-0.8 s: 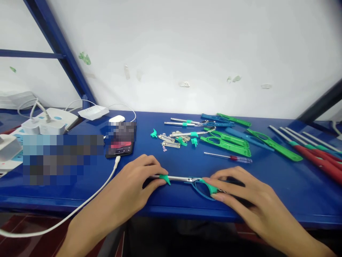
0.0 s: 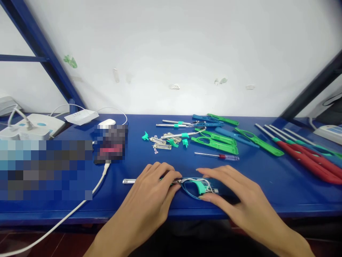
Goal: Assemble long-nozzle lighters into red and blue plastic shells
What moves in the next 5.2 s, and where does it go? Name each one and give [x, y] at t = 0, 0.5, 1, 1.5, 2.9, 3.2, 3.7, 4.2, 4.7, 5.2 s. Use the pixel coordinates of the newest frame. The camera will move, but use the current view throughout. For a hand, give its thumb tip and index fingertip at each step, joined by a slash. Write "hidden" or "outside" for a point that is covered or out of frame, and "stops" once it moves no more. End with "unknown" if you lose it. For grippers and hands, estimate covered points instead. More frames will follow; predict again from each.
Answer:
left hand: [175, 181]/[183, 180] [176, 184]/[189, 183] [180, 187]/[190, 187] [172, 183]/[182, 187] [169, 180]/[178, 184] [167, 181]/[180, 184] [169, 178]/[176, 185] [161, 184]/[178, 185] [167, 193]/[178, 181] [182, 197]/[186, 177]
right hand: [203, 193]/[197, 172] [204, 193]/[200, 182] [204, 193]/[201, 185] [204, 195]/[202, 185] [204, 195]/[202, 187] [204, 193]/[202, 186] [204, 194]/[201, 185] [204, 193]/[200, 186] [206, 194]/[199, 186] [207, 190]/[202, 184]

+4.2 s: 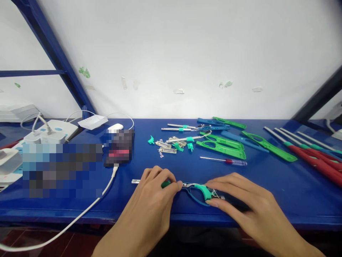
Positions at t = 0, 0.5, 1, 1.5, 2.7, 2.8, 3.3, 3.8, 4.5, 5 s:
metal nozzle assembly with green trigger: [175, 184] [175, 185] [176, 185] [176, 184] [175, 184] [175, 185] [170, 182] [167, 178] stops
blue lighter shell base half: [214, 195] [213, 196] [213, 193] [214, 192] [214, 192] [213, 191] [214, 184] [209, 177] stops
blue lighter shell cover half: [244, 141] [244, 141] [244, 141] [244, 141] [244, 141] [244, 141] [244, 141] [238, 139] [238, 139] [239, 137]
green lighter shell half: [270, 146] [270, 146] [270, 146] [270, 146] [270, 146] [270, 146] [270, 146] [264, 139] [262, 136] [263, 133]
left hand: [167, 188]/[184, 189] [173, 196]/[184, 185] [188, 202]/[192, 182] [185, 206]/[193, 184] [179, 200]/[194, 183] [182, 196]/[193, 183] [189, 195]/[189, 179] [185, 190]/[189, 174] [181, 190]/[188, 172] [181, 189]/[187, 172]
right hand: [211, 199]/[206, 190] [212, 200]/[205, 191] [213, 195]/[208, 189] [211, 194]/[208, 187] [211, 193]/[206, 187] [212, 193]/[206, 187] [240, 164]/[228, 151] [238, 142]/[235, 136] [241, 138]/[238, 132] [234, 140]/[231, 133]

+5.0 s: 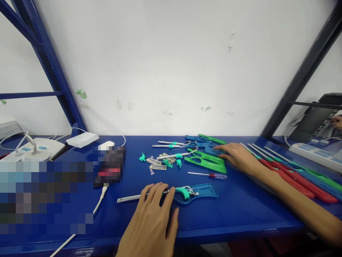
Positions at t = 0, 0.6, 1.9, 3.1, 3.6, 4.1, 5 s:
blue lighter shell base half: [194, 193] [193, 194] [193, 194] [194, 198] [193, 198] [193, 197] [194, 201]
blue lighter shell cover half: [221, 152] [243, 158] [195, 185] [193, 190] [193, 190] [193, 189] [193, 194]
left hand: [170, 206]/[176, 188] [169, 206]/[172, 179] [162, 188]/[170, 183] [166, 190]/[174, 187] [164, 191]/[172, 188] [164, 190]/[172, 187] [158, 197]/[171, 189]
right hand: [217, 156]/[214, 149] [234, 159]/[242, 160] [217, 177]/[210, 191] [196, 199]/[188, 184] [194, 198]/[186, 185] [194, 195]/[187, 182] [198, 200]/[186, 185]

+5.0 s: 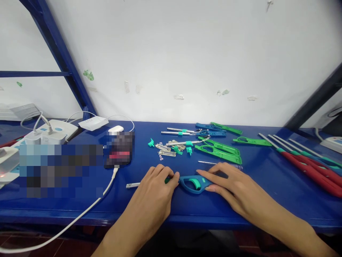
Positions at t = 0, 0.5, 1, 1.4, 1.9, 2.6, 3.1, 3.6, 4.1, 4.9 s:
metal nozzle assembly with green trigger: [168, 181] [170, 180] [164, 179] [163, 182] [163, 178] [169, 178] [167, 181] [169, 179] [168, 174] [166, 171]
blue lighter shell base half: [205, 188] [207, 189] [202, 182] [201, 184] [200, 184] [206, 178] [204, 180] [204, 181] [205, 176] [205, 175]
left hand: [168, 182]/[181, 175] [171, 181]/[178, 176] [174, 179]/[179, 179] [172, 179]/[179, 184] [175, 181]/[185, 173] [175, 178]/[186, 169] [178, 182]/[185, 173] [180, 184]/[185, 171] [171, 177]/[182, 170] [167, 173]/[179, 167]
right hand: [210, 188]/[197, 172] [207, 190]/[199, 174] [201, 184]/[195, 174] [202, 184]/[195, 177] [194, 186]/[196, 182] [206, 186]/[202, 177] [208, 187]/[200, 174] [210, 186]/[202, 179] [208, 181]/[203, 174] [209, 183]/[204, 170]

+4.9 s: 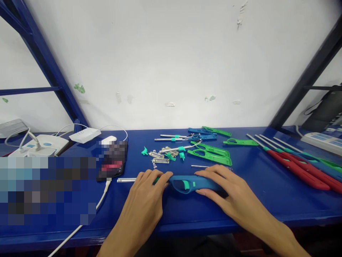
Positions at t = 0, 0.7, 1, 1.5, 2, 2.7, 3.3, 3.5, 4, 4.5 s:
metal nozzle assembly with green trigger: [159, 180] [160, 186] [159, 189] [159, 189] [159, 189] [158, 196] stops
blue lighter shell base half: [197, 181] [197, 190] [196, 191] [197, 192] [197, 197] [198, 198] [198, 196] stops
blue lighter shell cover half: [198, 184] [197, 185] [196, 186] [196, 186] [198, 190] [199, 180] [214, 169] stops
left hand: [160, 182]/[172, 174] [152, 190]/[174, 176] [151, 197]/[173, 179] [163, 189]/[176, 180] [164, 188]/[173, 183] [167, 186]/[175, 164] [159, 191]/[169, 191] [160, 192]/[169, 193] [161, 195]/[171, 200] [160, 195]/[172, 201]
right hand: [201, 188]/[196, 175] [201, 187]/[192, 178] [202, 187]/[193, 179] [201, 190]/[192, 181] [199, 195]/[190, 183] [202, 185]/[196, 173] [208, 195]/[201, 177] [205, 199]/[197, 188] stops

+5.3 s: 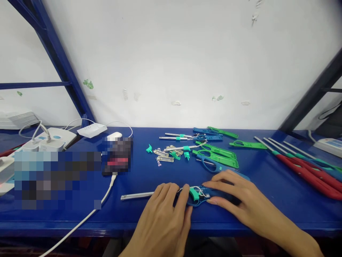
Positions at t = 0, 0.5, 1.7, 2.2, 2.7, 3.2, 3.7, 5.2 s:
clear lighter fuel tank: hidden hidden hidden hidden [174, 146] [216, 165] [234, 184] [229, 177]
left hand: [186, 206]/[191, 187] [183, 202]/[190, 185] [182, 202]/[189, 186] [182, 202]/[189, 186] [183, 202]/[189, 186] [162, 176]/[167, 169] [163, 164]/[164, 167] [210, 168]/[217, 170]
right hand: [210, 198]/[202, 187] [208, 199]/[202, 188] [186, 147]/[186, 149] [182, 153]/[181, 149] [174, 149]/[172, 142] [216, 173]/[217, 170] [234, 191]/[232, 183] [229, 180]/[224, 174]

